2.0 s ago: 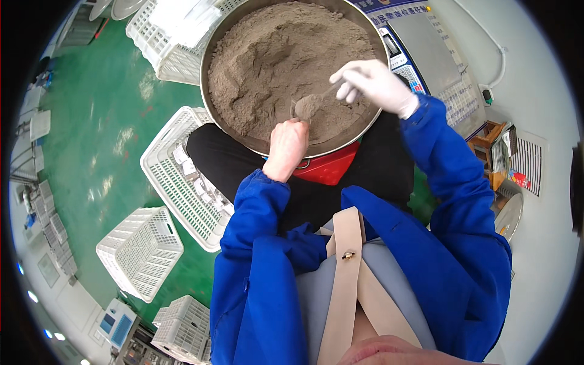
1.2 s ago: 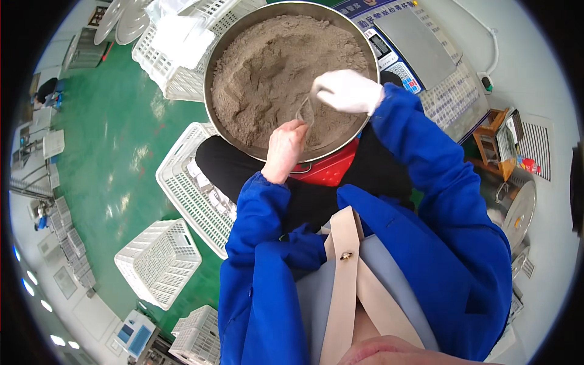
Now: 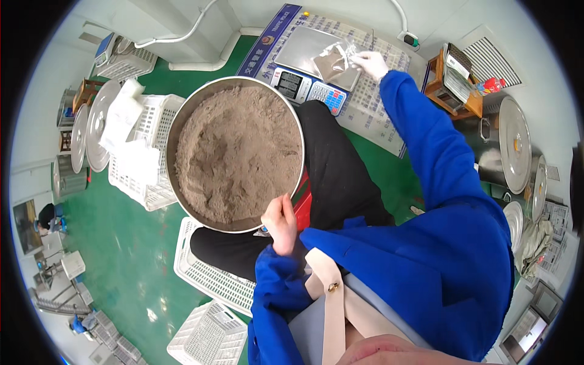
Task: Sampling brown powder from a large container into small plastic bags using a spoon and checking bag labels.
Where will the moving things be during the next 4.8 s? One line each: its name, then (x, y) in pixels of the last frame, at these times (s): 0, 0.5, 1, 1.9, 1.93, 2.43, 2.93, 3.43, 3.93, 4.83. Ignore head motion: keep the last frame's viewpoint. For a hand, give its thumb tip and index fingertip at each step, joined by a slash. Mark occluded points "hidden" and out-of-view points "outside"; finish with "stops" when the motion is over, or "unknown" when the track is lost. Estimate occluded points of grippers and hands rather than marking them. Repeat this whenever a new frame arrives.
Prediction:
small clear zip bag of brown powder: (333, 61) (336, 73) (337, 72) (348, 167) (349, 168) (353, 167) (351, 180) (356, 171) (344, 177) (349, 172)
left hand: (285, 195)/(286, 201) (279, 201)/(272, 189) (279, 203)/(271, 186) (332, 171)/(335, 164) (332, 172)/(334, 166) (333, 180)/(336, 177) (331, 186)/(334, 183) (337, 180)/(338, 176) (334, 175)/(335, 172) (326, 182)/(327, 179)
right hand: (347, 59)/(346, 62) (366, 71)/(368, 71) (355, 67)/(358, 70) (363, 163)/(359, 157) (363, 171)/(356, 164) (358, 121)/(355, 106) (342, 177)/(342, 171) (375, 148)/(376, 147) (350, 178)/(350, 168) (359, 158)/(363, 154)

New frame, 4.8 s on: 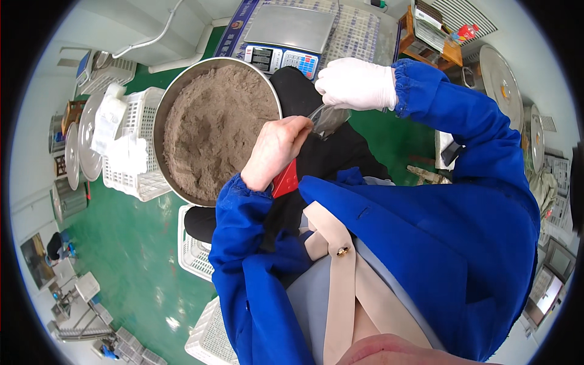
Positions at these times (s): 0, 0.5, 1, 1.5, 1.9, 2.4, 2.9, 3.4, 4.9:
small clear zip bag of brown powder: (328, 120) (253, 183) (220, 237) (224, 232) (225, 229) (232, 235) (235, 228) (244, 226) (242, 222)
left hand: (305, 131)/(306, 127) (228, 209)/(228, 204) (217, 260)/(214, 256) (217, 252)/(217, 249) (218, 251)/(217, 247) (220, 244)/(216, 242) (227, 241)/(227, 243) (239, 229)/(238, 231) (230, 232)/(230, 224)
right hand: (335, 102)/(339, 99) (243, 163)/(239, 152) (187, 220)/(176, 215) (208, 212)/(211, 204) (212, 199)/(218, 195) (223, 231)/(214, 227) (229, 216)/(229, 213) (243, 218)/(241, 218) (247, 183)/(221, 148)

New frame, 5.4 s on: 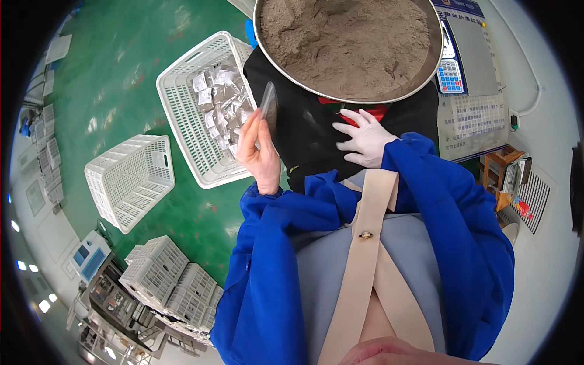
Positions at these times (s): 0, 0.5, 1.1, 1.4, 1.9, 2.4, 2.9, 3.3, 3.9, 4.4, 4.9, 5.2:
small clear zip bag of brown powder: (268, 106) (295, 111) (297, 112) (298, 112) (296, 110) (296, 110) (299, 116) (302, 119) (297, 138) hidden hidden hidden
left hand: (261, 122)/(259, 112) (303, 128)/(301, 120) (310, 129)/(307, 120) (309, 128)/(306, 119) (306, 126)/(304, 118) unknown
right hand: (346, 156)/(334, 138) (320, 123)/(319, 135) (319, 115)/(314, 127) (318, 114)/(313, 124) (315, 111)/(311, 125) (313, 111)/(310, 123) (316, 130)/(314, 132) (321, 128)/(320, 134) (325, 129)/(332, 136) (373, 82)/(369, 73) (385, 80)/(384, 69) (380, 68)/(381, 71)

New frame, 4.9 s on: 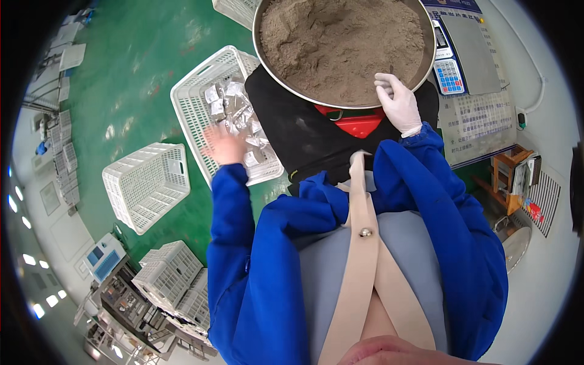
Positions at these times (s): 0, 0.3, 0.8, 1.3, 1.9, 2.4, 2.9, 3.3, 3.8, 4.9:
left hand: (259, 127)/(240, 121) (309, 120)/(302, 104) outside outside outside outside outside outside outside outside
right hand: (385, 89)/(384, 78) (381, 78)/(383, 80) (370, 94)/(372, 86) (372, 93)/(372, 87) (370, 89)/(371, 90) stops

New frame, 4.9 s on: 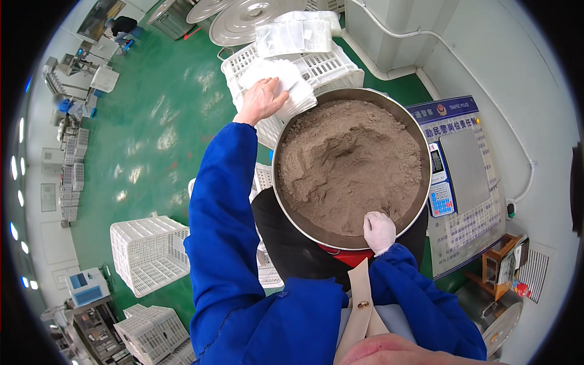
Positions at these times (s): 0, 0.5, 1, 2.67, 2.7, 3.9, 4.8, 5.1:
empty clear zip bag with white label: hidden hidden hidden hidden hidden hidden (277, 75) (258, 67)
left hand: (284, 92)/(275, 84) (261, 82)/(265, 76) (220, 54)/(219, 51) (283, 81)/(272, 81) (283, 81)/(273, 81) (276, 78)/(272, 80) (271, 77)/(268, 78) (244, 67)/(242, 66)

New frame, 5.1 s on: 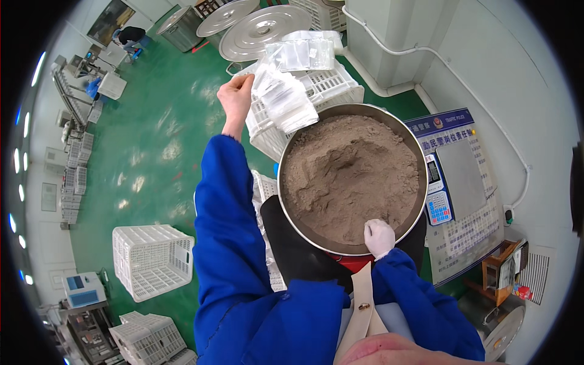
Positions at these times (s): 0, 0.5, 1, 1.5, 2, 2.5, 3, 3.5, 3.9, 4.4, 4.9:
empty clear zip bag with white label: (266, 80) (362, 204) (359, 225) (369, 244) (372, 246) (366, 214) (340, 218) (337, 224) (329, 216) (332, 211) (333, 207)
left hand: (253, 79)/(250, 79) (346, 213)/(344, 214) (349, 241)/(352, 241) (350, 254)/(354, 243) (361, 246)/(357, 248) (365, 246)/(368, 239) (331, 246)/(327, 245) (338, 250)/(337, 248) (317, 236)/(323, 233) (329, 230)/(330, 227) (333, 224)/(332, 224)
right hand: (365, 226)/(367, 228) (358, 220)/(354, 217) (362, 235)/(356, 239) (362, 244)/(359, 249) (368, 245)/(371, 250) (376, 216)/(376, 205) (357, 240)/(354, 221) (348, 240)/(343, 229) (386, 198)/(393, 185) (386, 196)/(389, 196) (379, 194)/(375, 198)

